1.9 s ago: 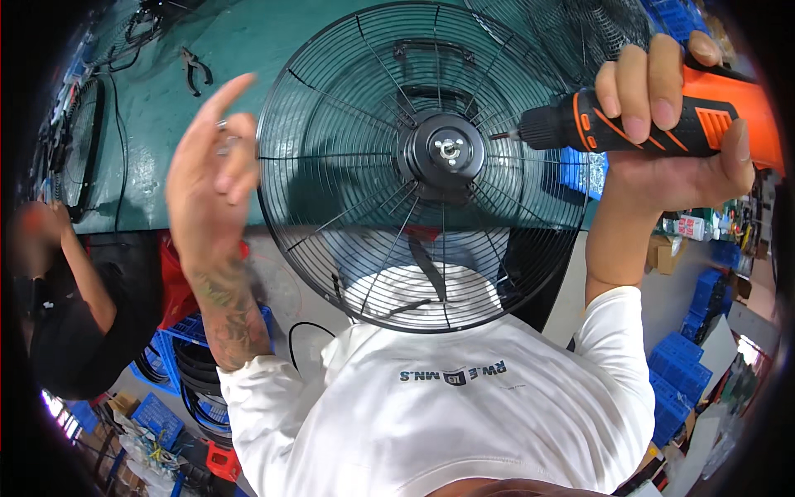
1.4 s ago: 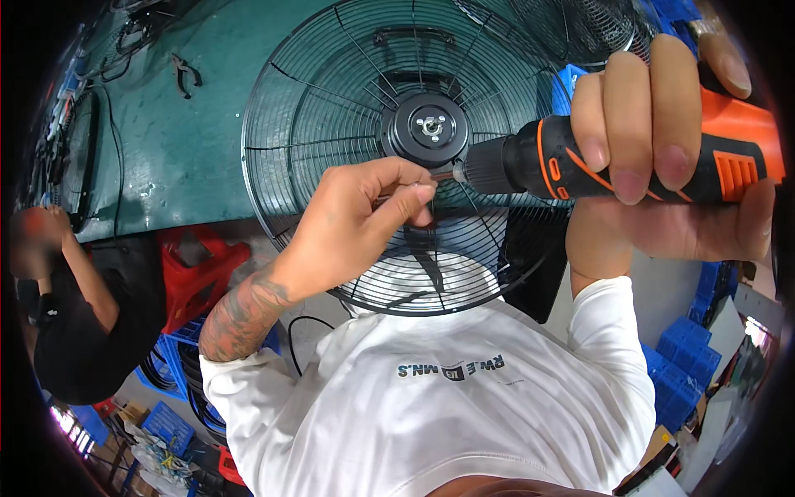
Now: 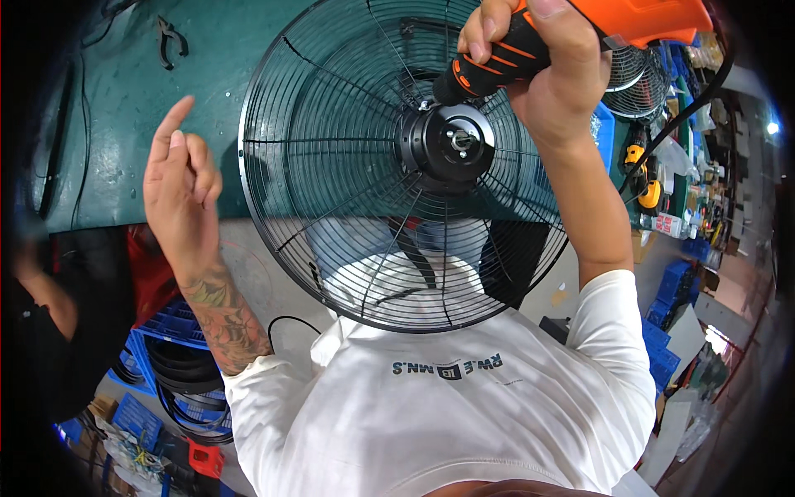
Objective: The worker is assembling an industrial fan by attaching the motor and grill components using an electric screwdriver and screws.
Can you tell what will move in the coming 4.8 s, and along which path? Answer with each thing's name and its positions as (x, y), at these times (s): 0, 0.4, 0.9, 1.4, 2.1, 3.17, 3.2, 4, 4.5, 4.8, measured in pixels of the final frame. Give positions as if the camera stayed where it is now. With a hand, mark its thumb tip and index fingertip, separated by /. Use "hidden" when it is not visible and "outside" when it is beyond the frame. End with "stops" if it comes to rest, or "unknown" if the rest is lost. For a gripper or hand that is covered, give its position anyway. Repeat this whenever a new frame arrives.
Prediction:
orange and black electric screwdriver: (565, 27) (554, 22) (553, 25) (549, 18) (648, 262) (614, 235) (609, 230) (543, 187) (561, 183) (684, 231)
silver screw: hidden hidden hidden hidden (425, 204) (429, 199) (433, 188) (421, 172) stops
silver screw: hidden hidden hidden hidden hidden hidden hidden hidden (197, 154) (278, 170)
left hand: (179, 134)/(198, 101) (264, 120)/(270, 102) (263, 110)/(273, 93) (198, 135)/(207, 98) (438, 230)/(450, 213) (384, 206)/(376, 183) (353, 193)/(342, 172) (181, 168)/(169, 132) (184, 162)/(172, 112) (362, 145)/(362, 88)
right hand: outside (532, 9)/outside (543, 26)/outside (540, 19)/outside (717, 336)/(740, 229) (687, 298)/(671, 178) (683, 286)/(658, 161) (552, 222)/(491, 123) (527, 216)/(486, 114) (736, 309)/(760, 211)

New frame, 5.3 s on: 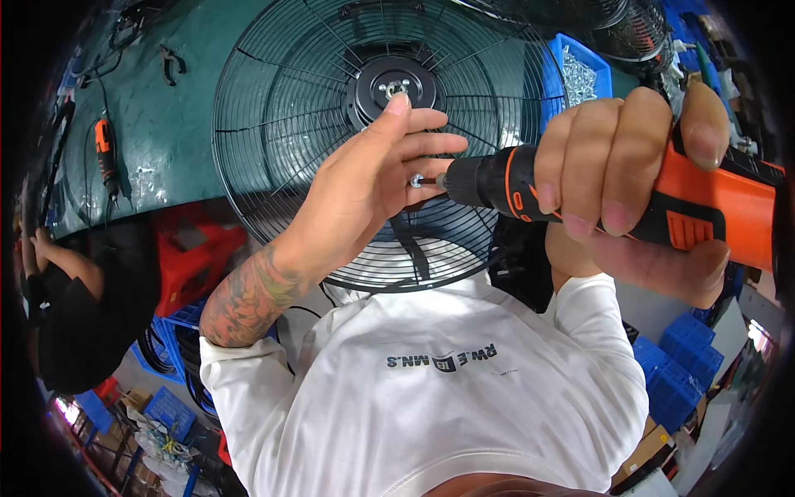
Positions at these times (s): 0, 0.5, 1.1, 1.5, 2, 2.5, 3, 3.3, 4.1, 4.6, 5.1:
orange and black electric screwdriver: (621, 189) (597, 164) (562, 63) (507, 56) (484, 61) (611, 10) outside outside outside hidden (649, 174)
black fan grill with attached motor: (391, 102) (391, 102) (391, 102) (393, 108) (396, 108) (400, 107) (390, 113) (392, 113) (401, 100) (317, 50) outside
silver screw: (416, 181) (423, 184) (434, 119) (428, 126) (421, 131) (431, 128) (431, 128) (431, 128) hidden hidden hidden
left hand: (385, 89)/(447, 121) (399, 98)/(449, 127) (200, 108)/(184, 94) (230, 106)/(226, 95) (227, 109)/(232, 87) (229, 100)/(232, 81) (217, 96)/(226, 81) (218, 96)/(227, 81) (244, 154)/(260, 126) (174, 148)/(184, 116) (119, 1)/outside
right hand: (693, 314)/(712, 152) (681, 262)/(657, 114) (605, 73)/outside (563, 76)/(487, 27) (517, 111)/(451, 54) (680, 19)/outside outside outside (445, 7)/outside unknown

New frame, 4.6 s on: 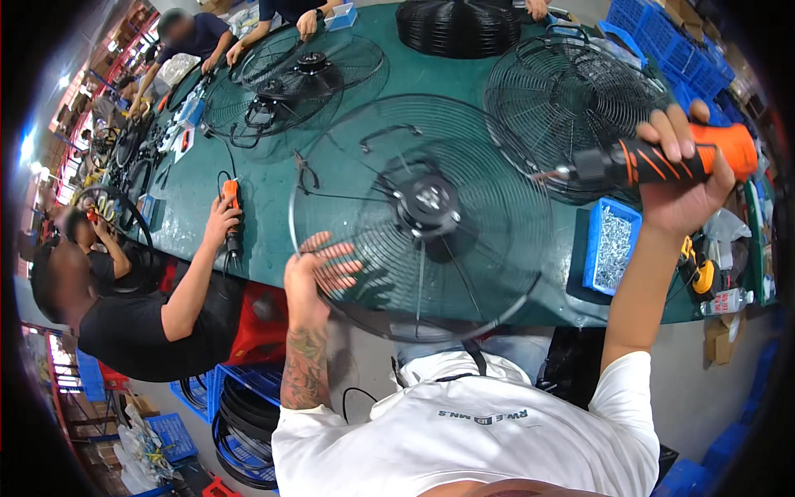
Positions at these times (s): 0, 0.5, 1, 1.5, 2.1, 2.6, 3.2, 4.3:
orange and black electric screwdriver: (658, 160) (650, 306) (684, 346) (670, 280) (661, 266) stops
black fan grill with attached motor: (426, 209) (314, 59) (336, 73) (331, 64) (311, 64) stops
left hand: (320, 254)/(327, 232) (267, 92)/(273, 90) (290, 99)/(298, 98) (292, 84)/(262, 85) (535, 327)/(563, 294) (516, 324)/(539, 294) (537, 321)/(566, 296) (490, 294)/(457, 244)
right hand: (725, 168)/(693, 110) (684, 303)/(678, 277) (712, 351)/(707, 325) (684, 281)/(672, 275) (629, 389)/(624, 383) (541, 375)/(545, 376) (539, 371)/(546, 370) (495, 279)/(500, 245)

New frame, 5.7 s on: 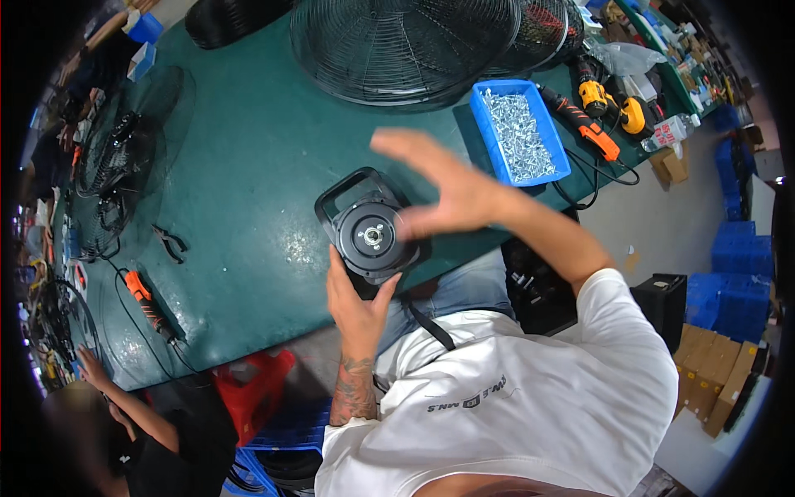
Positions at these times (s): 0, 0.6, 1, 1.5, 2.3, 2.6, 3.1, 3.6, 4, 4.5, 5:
black wire fan grill: (404, 35) (380, 21) (435, 3) (298, 116) (376, 234) (376, 237) stops
left hand: (394, 275)/(331, 246) (396, 271)/(334, 245) (396, 271)/(323, 248) (292, 292)/(237, 247) (269, 344)/(267, 307) (285, 338)/(279, 305) (262, 327)/(269, 300) (206, 237)/(188, 214) (504, 124)/(512, 107) (511, 163)/(519, 136) (536, 125)/(522, 129)
right hand: (407, 211)/(383, 139) (405, 56)/(366, 30) unknown

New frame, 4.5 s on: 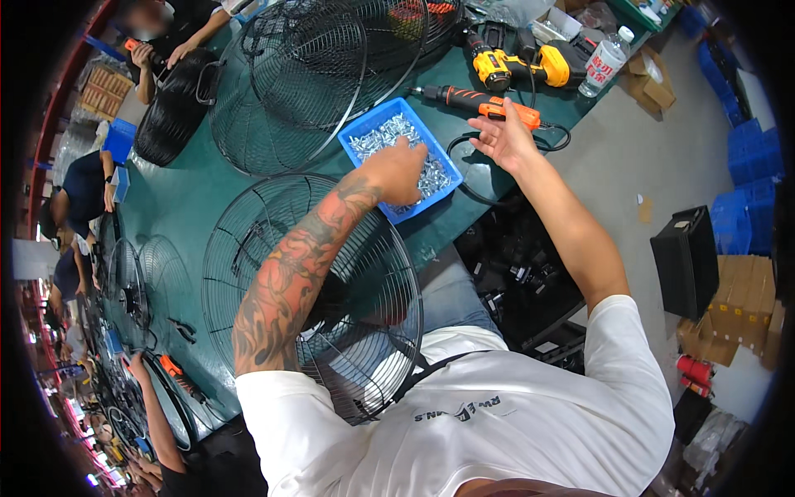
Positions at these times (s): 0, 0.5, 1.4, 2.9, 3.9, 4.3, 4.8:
orange and black electric screwdriver: (484, 104) (482, 107) (500, 81) (211, 347) (206, 250) (187, 281) (187, 302)
black wire fan grill: (317, 296) (317, 296) (317, 296) (317, 296) (320, 300) (300, 304) (282, 317)
silver screw: hidden hidden hidden (241, 351) (224, 296) (220, 315) (224, 326)
left hand: (408, 189)/(414, 156) (413, 142)/(406, 152) (413, 118)/(409, 148) (311, 341)/(288, 329) (221, 348)/(224, 336) (222, 344)/(226, 331) (205, 364)/(205, 348)
right hand: (508, 98)/(480, 117) (497, 105)/(481, 115) (493, 62)/(512, 53) (279, 388)/(153, 265) (186, 256)/(184, 234) (193, 284)/(198, 245) (189, 294)/(187, 261)

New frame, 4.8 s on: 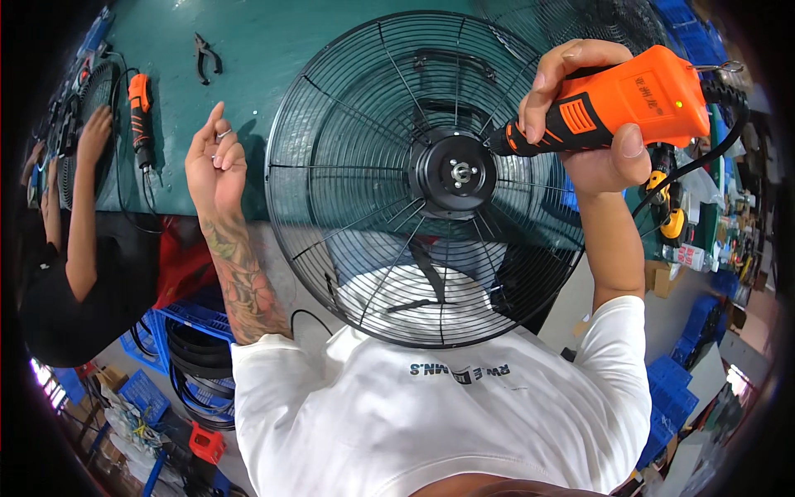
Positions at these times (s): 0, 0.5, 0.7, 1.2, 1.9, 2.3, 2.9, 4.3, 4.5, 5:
orange and black electric screwdriver: (596, 109) (594, 99) (638, 146) (636, 232) (605, 249) (595, 228) (514, 70) (511, 75) (485, 66) (624, 184)
silver screw: hidden hidden hidden (431, 202) (430, 229) (421, 213) (415, 137) stops
silver screw: hidden hidden hidden hidden hidden hidden hidden (235, 190) (237, 182) (327, 206)
left hand: (209, 122)/(225, 101) (286, 93)/(302, 130) (368, 121)/(359, 186) (429, 224)/(434, 206) (424, 246)/(422, 233) (425, 237)/(407, 227) (274, 144)/(278, 128) (237, 150)/(244, 130) (222, 154)/(251, 123) (426, 228)/(421, 237)
right hand: (639, 137)/(562, 47) (628, 118)/(560, 54) (686, 197)/(623, 78) (756, 323)/(763, 218) (751, 337)/(745, 205) (758, 295)/(692, 99) outside (457, 88)/(432, 50) (495, 151)/(417, 41) (768, 243)/(706, 62)

